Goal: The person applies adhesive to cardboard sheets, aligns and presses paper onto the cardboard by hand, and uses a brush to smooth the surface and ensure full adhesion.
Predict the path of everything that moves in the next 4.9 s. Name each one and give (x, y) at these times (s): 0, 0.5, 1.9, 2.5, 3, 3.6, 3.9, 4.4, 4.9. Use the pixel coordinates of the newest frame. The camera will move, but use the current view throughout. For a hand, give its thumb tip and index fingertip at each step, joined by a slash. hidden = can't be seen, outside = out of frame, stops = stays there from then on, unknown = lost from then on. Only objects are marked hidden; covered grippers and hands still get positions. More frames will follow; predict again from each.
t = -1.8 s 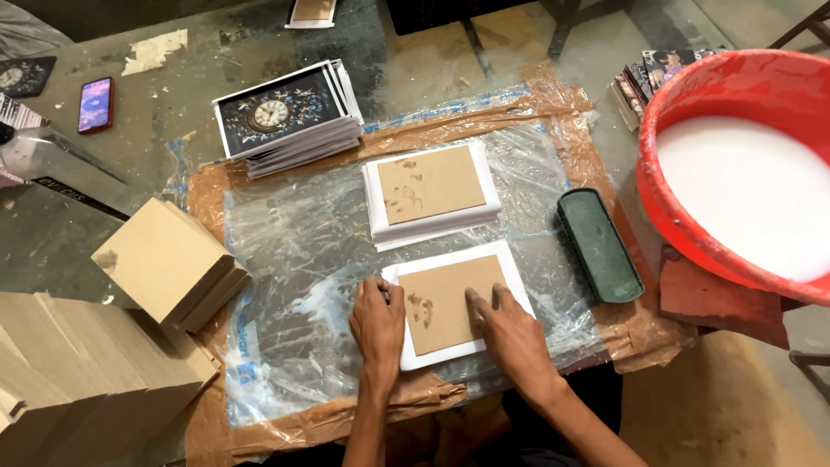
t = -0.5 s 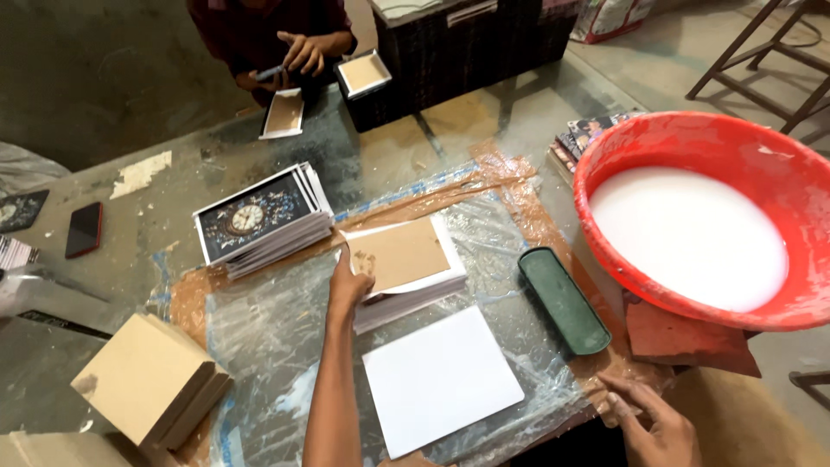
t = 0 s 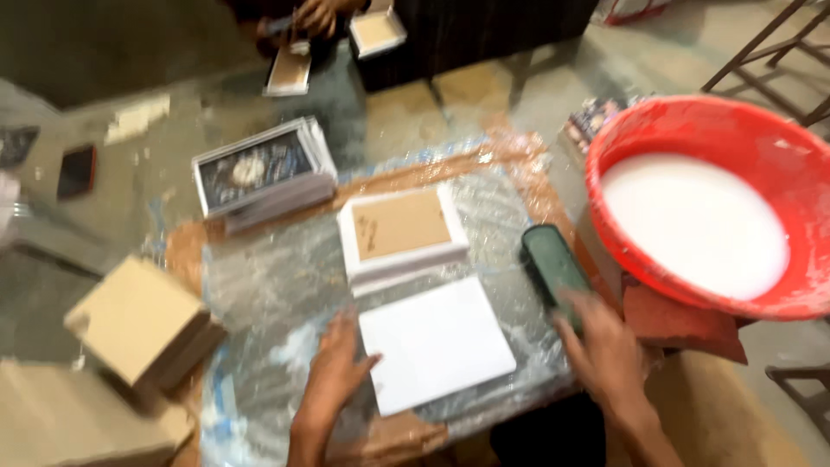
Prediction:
green scrub brush: (559, 276) (667, 193) (509, 287) (536, 280) (499, 293) (533, 305) (342, 384) (565, 295) (569, 288)
brown cardboard sheet: (134, 318) (134, 318) (134, 318) (134, 318) (134, 318) (134, 318) (134, 318) (46, 381) (123, 332)
left hand: (375, 356)/(344, 307) (386, 400)/(373, 338) (395, 398)/(379, 341) (391, 400)/(377, 342) (391, 403)/(376, 340) (549, 412)/(536, 366) (564, 411)/(537, 363) (183, 348)/(133, 351) (202, 312)/(179, 323)
right hand: (559, 321)/(567, 292) (642, 233)/(660, 179) (500, 311)/(498, 277) (529, 295)/(527, 265) (482, 316)/(484, 275) (506, 325)/(519, 284) (330, 416)/(334, 361) (551, 316)/(555, 285) (532, 381)/(524, 356)

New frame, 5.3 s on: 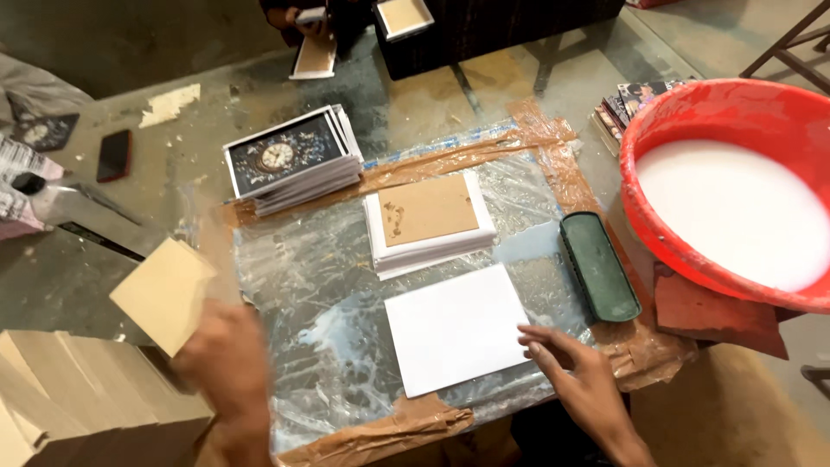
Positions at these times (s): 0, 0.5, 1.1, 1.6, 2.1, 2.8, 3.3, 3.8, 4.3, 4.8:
brown cardboard sheet: (220, 257) (453, 332) stops
left hand: (235, 313)/(232, 320) (421, 390)/(430, 360) stops
right hand: (534, 349)/(523, 329) (501, 340)/(501, 315) (496, 341)/(493, 315) (493, 340)/(491, 314) (479, 321)/(477, 291) (476, 324)/(477, 288) (476, 323)/(478, 286) (478, 325)/(486, 283) (500, 322)/(474, 290) (498, 353)/(484, 316)

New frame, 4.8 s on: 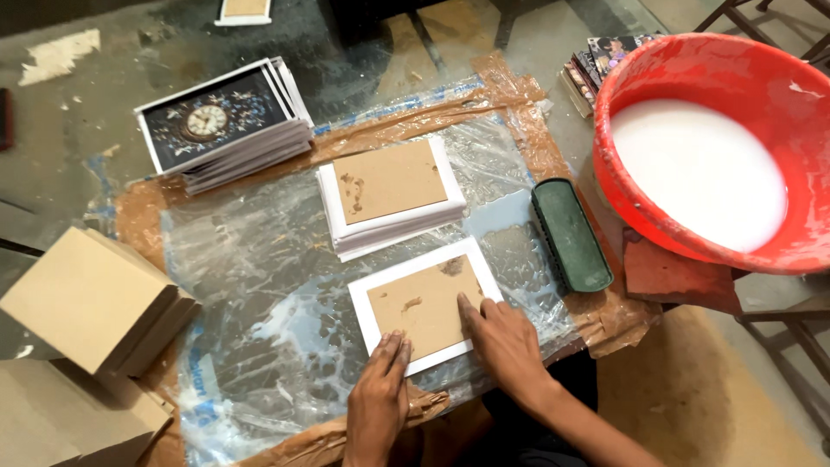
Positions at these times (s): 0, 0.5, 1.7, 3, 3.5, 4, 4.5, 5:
green scrub brush: (571, 235) (571, 235) (571, 235) (571, 235) (571, 235) (571, 235) (583, 236) (411, 328)
brown cardboard sheet: (428, 307) (435, 314) (435, 313) (446, 322) (447, 310) (417, 190) (403, 194) (403, 194)
white paper sheet: (427, 307) (427, 307) (434, 309) (446, 324) (446, 313) (416, 192) (404, 197) (404, 197)
left hand: (398, 371)/(405, 342) (402, 392)/(410, 370) (402, 341)/(358, 310) (413, 351)/(379, 302) (400, 336)/(364, 282) (377, 214)/(343, 167) (407, 376)/(381, 299) (397, 381)/(377, 307)
right hand: (480, 329)/(464, 292) (480, 355)/(474, 317) (482, 371)/(482, 342) (461, 343)/(455, 311) (524, 367)/(519, 334) (617, 341)/(619, 313) (564, 255)/(589, 230) (406, 351)/(402, 285)

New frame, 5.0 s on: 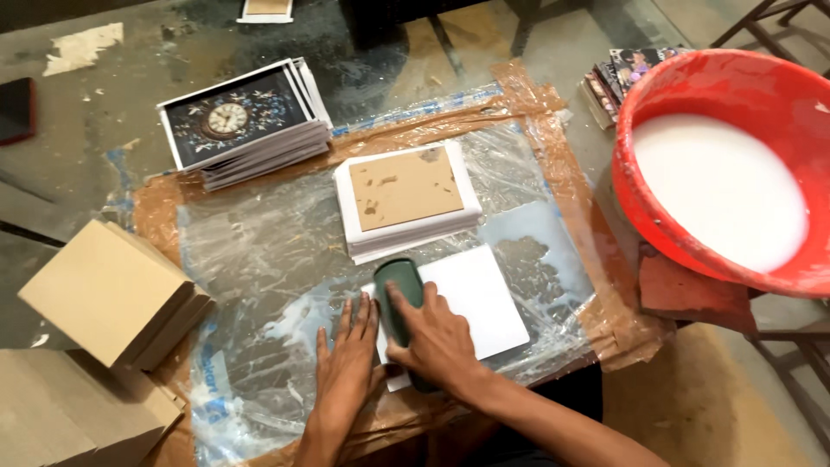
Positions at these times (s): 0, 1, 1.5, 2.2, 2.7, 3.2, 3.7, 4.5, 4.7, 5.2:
green scrub brush: (407, 319) (351, 350) (562, 259) (565, 271) (565, 271) (565, 271) (565, 271) (489, 275) (460, 299) (345, 321)
white paper sheet: (447, 313) (358, 350) (363, 344) (373, 336) (435, 320) (444, 309) stops
left hand: (391, 370)/(374, 296) (568, 354)/(541, 316) (373, 428)/(332, 399) (316, 395)/(307, 380) (376, 361)/(364, 345) (390, 346)/(372, 333) (385, 352)/(366, 335) (533, 323)/(516, 299) (536, 320)/(509, 305) (505, 361)/(483, 333)
right hand: (402, 341)/(401, 276) (342, 382)/(347, 308) (538, 280)/(556, 234) (442, 335)/(447, 292) (495, 306)/(498, 297) (502, 287)/(508, 278) (498, 290)/(505, 276) (477, 279)/(506, 219) (432, 321)/(458, 259) (336, 354)/(340, 282)

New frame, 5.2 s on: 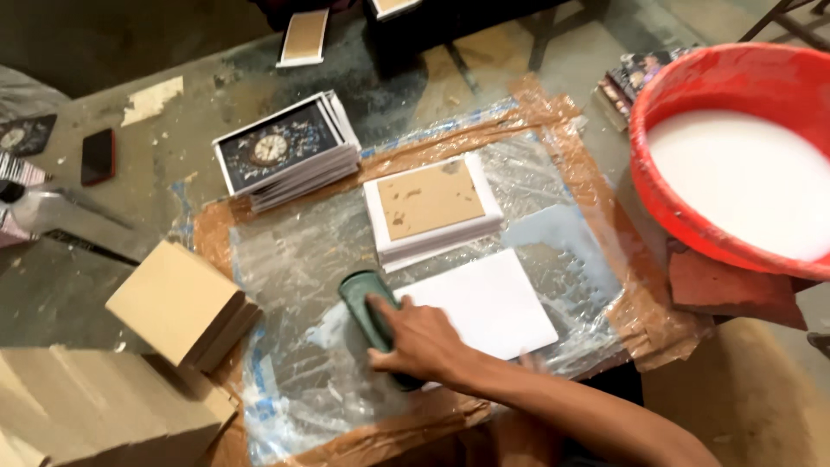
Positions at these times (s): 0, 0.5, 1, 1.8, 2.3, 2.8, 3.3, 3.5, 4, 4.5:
green scrub brush: (381, 327) (538, 277) (603, 246) (618, 248) stops
brown cardboard sheet: (172, 301) (172, 301) (171, 290) (189, 291) (468, 305) (471, 309) (477, 312) stops
left hand: (539, 363)/(515, 337) (433, 367)/(428, 352) (245, 266)/(186, 294) (252, 270)/(234, 278) (430, 352)/(441, 330) (453, 377)/(458, 347) (431, 309)/(400, 282) (435, 311)/(405, 287) (433, 310)/(403, 289) (416, 307)/(408, 305)
right hand: (374, 355)/(375, 289) (525, 303)/(528, 255) (595, 272)/(600, 243) (542, 329)/(530, 306) (553, 305)/(533, 286) (523, 319)/(515, 292) (487, 338)/(476, 300) stops

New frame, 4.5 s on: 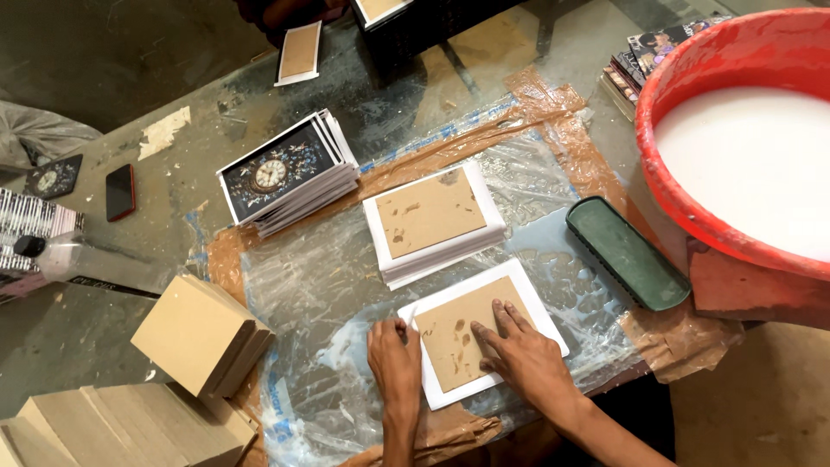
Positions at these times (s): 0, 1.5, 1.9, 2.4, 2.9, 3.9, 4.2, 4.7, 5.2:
green scrub brush: (628, 253) (601, 250) (453, 331) (549, 297) (492, 284) (612, 258) stops
brown cardboard sheet: (476, 332) (419, 212) stops
white paper sheet: (479, 332) (421, 215) stops
brown cardboard sheet: (189, 335) (189, 335) (189, 335) (189, 335) (189, 335) (183, 326) (384, 271) (469, 333) (469, 336)
left hand: (412, 328)/(404, 326) (433, 389)/(405, 322) (436, 393)/(405, 324) (612, 349)/(582, 321) (505, 430)/(483, 392) (253, 306)/(218, 327) (342, 349)/(349, 318) (444, 402)/(450, 364) (428, 354)/(419, 344)
right hand: (484, 363)/(472, 322) (598, 282)/(601, 236) (439, 370)/(435, 304) (522, 323)/(555, 263) (483, 323)/(497, 285) (519, 364)/(508, 327) (535, 337)/(519, 317) (538, 341)/(517, 314) (520, 338)/(513, 320)

